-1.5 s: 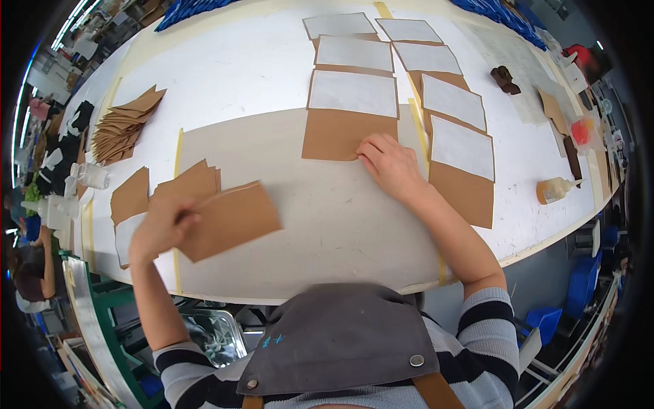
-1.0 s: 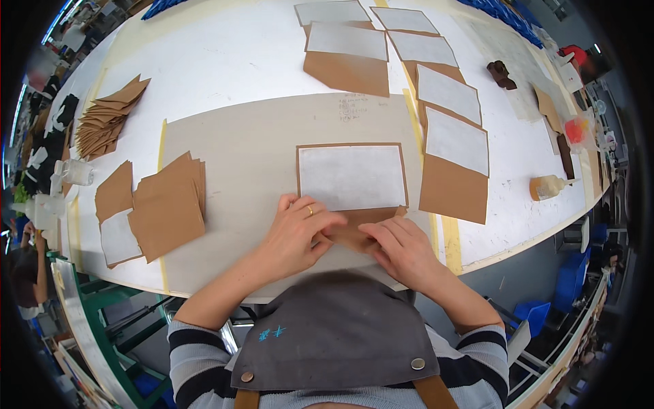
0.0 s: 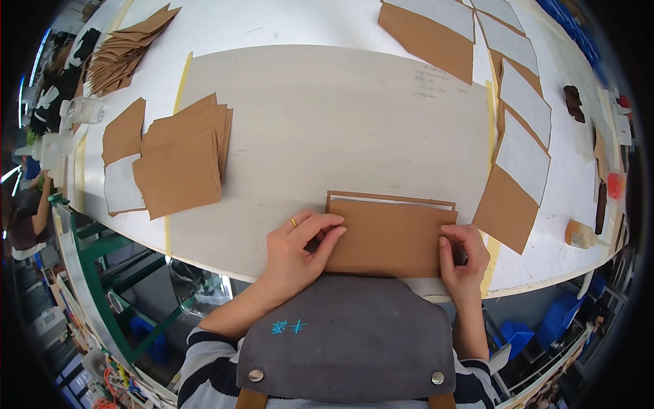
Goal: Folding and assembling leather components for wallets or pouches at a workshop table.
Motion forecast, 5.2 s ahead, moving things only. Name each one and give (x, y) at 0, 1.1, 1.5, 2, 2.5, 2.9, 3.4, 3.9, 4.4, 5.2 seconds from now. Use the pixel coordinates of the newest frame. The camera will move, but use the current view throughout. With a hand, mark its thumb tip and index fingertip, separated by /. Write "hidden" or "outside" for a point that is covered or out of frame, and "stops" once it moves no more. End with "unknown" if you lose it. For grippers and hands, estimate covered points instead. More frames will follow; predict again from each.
brown leather piece with white lining: (389, 236) (379, 234) (378, 233) (381, 227) (384, 227) (390, 224) (368, 223) (360, 223) (379, 224) (185, 143)
left hand: (339, 228)/(339, 218) (331, 221)/(332, 213) (327, 223)/(336, 211) (343, 250)/(350, 201) (320, 266)/(333, 209) (331, 276)/(336, 262) (340, 266)/(352, 241) (408, 223)/(430, 188) (330, 231)/(317, 198) (159, 142)/(139, 122)
right hand: (443, 236)/(445, 229) (437, 237)/(439, 223) (431, 245)/(440, 225) (423, 259)/(437, 213) (440, 280)/(444, 224) (350, 263)/(330, 217) (393, 280)/(418, 225) (393, 282)/(423, 233) (399, 288)/(410, 241) (423, 62)/(430, 49)

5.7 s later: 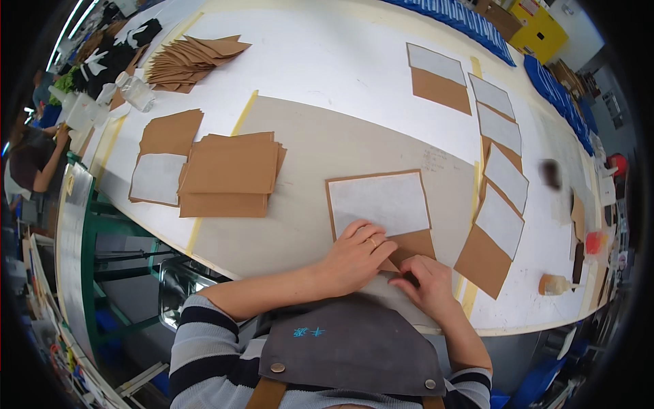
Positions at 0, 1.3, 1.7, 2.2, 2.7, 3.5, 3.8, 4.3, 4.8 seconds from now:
brown leather piece with white lining: (381, 220) (390, 235) (391, 234) (392, 240) (394, 246) (391, 242) (391, 239) (387, 238) (398, 238)
left hand: (374, 268)/(394, 241) (345, 238)/(343, 232) (348, 233)/(347, 225) (338, 247)/(336, 231) (347, 272)/(331, 221) (343, 244)/(340, 227) (342, 238)/(344, 231) (342, 240)/(346, 230) (335, 239)/(340, 228)
right hand: (397, 274)/(405, 269) (428, 257)/(432, 249) (430, 255)/(432, 248) (428, 274)/(436, 260) (423, 297)/(425, 293) (432, 264)/(437, 259) (428, 254)/(431, 247) (430, 256)/(429, 247) (424, 256)/(424, 243)

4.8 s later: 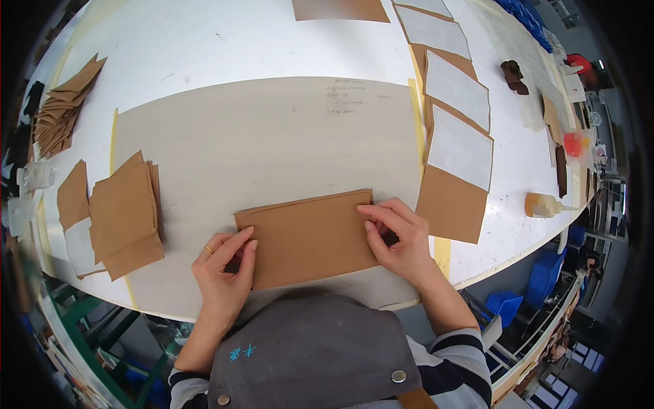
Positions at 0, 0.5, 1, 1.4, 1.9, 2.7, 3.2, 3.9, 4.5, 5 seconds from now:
left hand: (251, 243)/(250, 229) (253, 243)/(251, 228) (250, 243)/(250, 228) (249, 248)/(249, 230) (261, 271)/(252, 229) (255, 286)/(247, 228) (267, 291)/(260, 272) (298, 282)/(296, 244) (347, 232)/(359, 190) (274, 238)/(249, 190)
right hand: (370, 222)/(362, 210) (374, 223)/(363, 209) (371, 223)/(362, 208) (367, 227)/(359, 209) (377, 255)/(373, 206) (388, 263)/(365, 204) (290, 313)/(257, 257) (335, 294)/(342, 232) (343, 297)/(360, 237) (357, 226)/(359, 186)

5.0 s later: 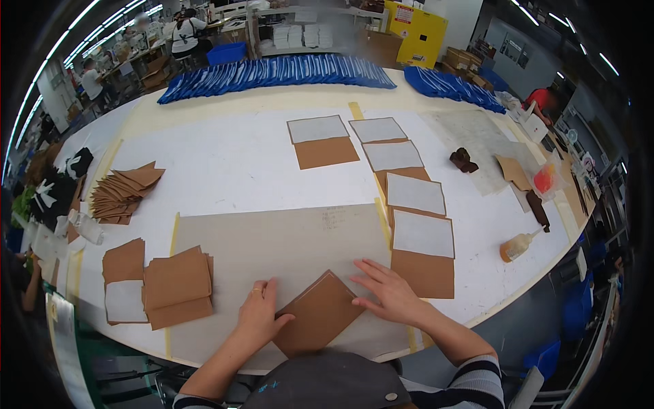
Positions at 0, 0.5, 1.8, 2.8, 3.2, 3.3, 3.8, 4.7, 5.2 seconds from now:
brown leather piece with white lining: (319, 315) (319, 312) (187, 293) stops
brown leather piece with white lining: (322, 141) (314, 143) (305, 305) (309, 298) (317, 297) (317, 298) (317, 302) (324, 307) (322, 310)
left hand: (294, 317)/(276, 284) (288, 311)/(284, 302) (293, 323)/(288, 310) (288, 317)/(287, 309) (282, 319)/(281, 311) (282, 320)/(280, 312) (281, 320)/(283, 311) (301, 336)/(298, 299) (286, 346)/(281, 305)
right hand: (352, 302)/(350, 276) (333, 165)/(332, 157) (364, 317)/(366, 304) (371, 303)/(368, 295) (365, 305)/(361, 296) (364, 305)/(360, 296) (365, 307)/(360, 297) (360, 326)/(351, 290) (380, 329)/(365, 292)

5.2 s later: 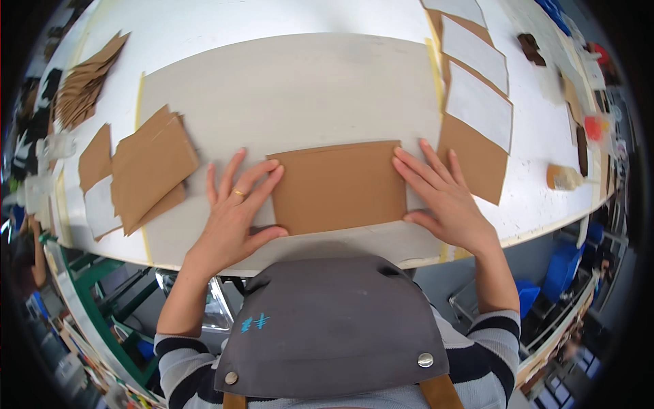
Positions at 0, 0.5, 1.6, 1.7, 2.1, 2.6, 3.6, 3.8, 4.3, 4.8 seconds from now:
brown leather piece with white lining: (338, 188) (341, 186) (337, 188) (316, 189) (178, 177) (142, 186) stops
brown leather piece with white lining: (476, 132) (476, 132) (476, 132) (476, 132) (463, 124) (364, 168) (352, 191) stops
left hand: (283, 231)/(277, 172) (295, 249)/(298, 223) (309, 191)/(300, 137) (290, 198)/(276, 150) (150, 183)/(145, 169) (330, 226)/(344, 191) (300, 195)/(297, 180) (302, 195)/(301, 182) (292, 195)/(292, 183) (293, 197)/(293, 181)
right hand: (408, 219)/(399, 164) (300, 219)/(271, 175) (393, 229)/(408, 180) (425, 200)/(438, 164) (439, 159)/(442, 157) (344, 236)/(352, 217) (411, 194)/(413, 180) (413, 193)/(411, 183) (406, 197)/(404, 182) (407, 199)/(403, 182)

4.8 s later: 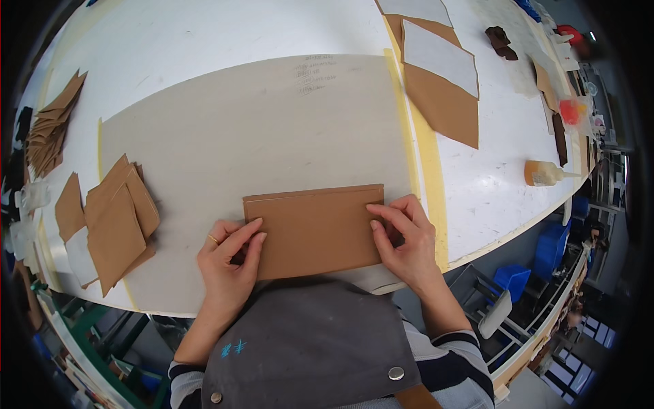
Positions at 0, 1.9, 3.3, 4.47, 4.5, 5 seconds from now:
brown leather piece with white lining: (316, 231) (317, 224) (298, 234) (119, 223) stops
brown leather piece with white lining: (441, 81) (441, 81) (453, 84) (315, 242) (316, 240) (314, 220)
left hand: (259, 237)/(258, 222) (273, 284)/(272, 262) (257, 246)/(242, 199) (281, 252)/(277, 244) (278, 240)/(274, 234) (266, 212)/(261, 200)
right hand: (376, 225)/(371, 210) (291, 275)/(259, 234) (434, 125)/(440, 112) (372, 241)/(377, 225) (373, 234)/(378, 216) (385, 210)/(381, 195)

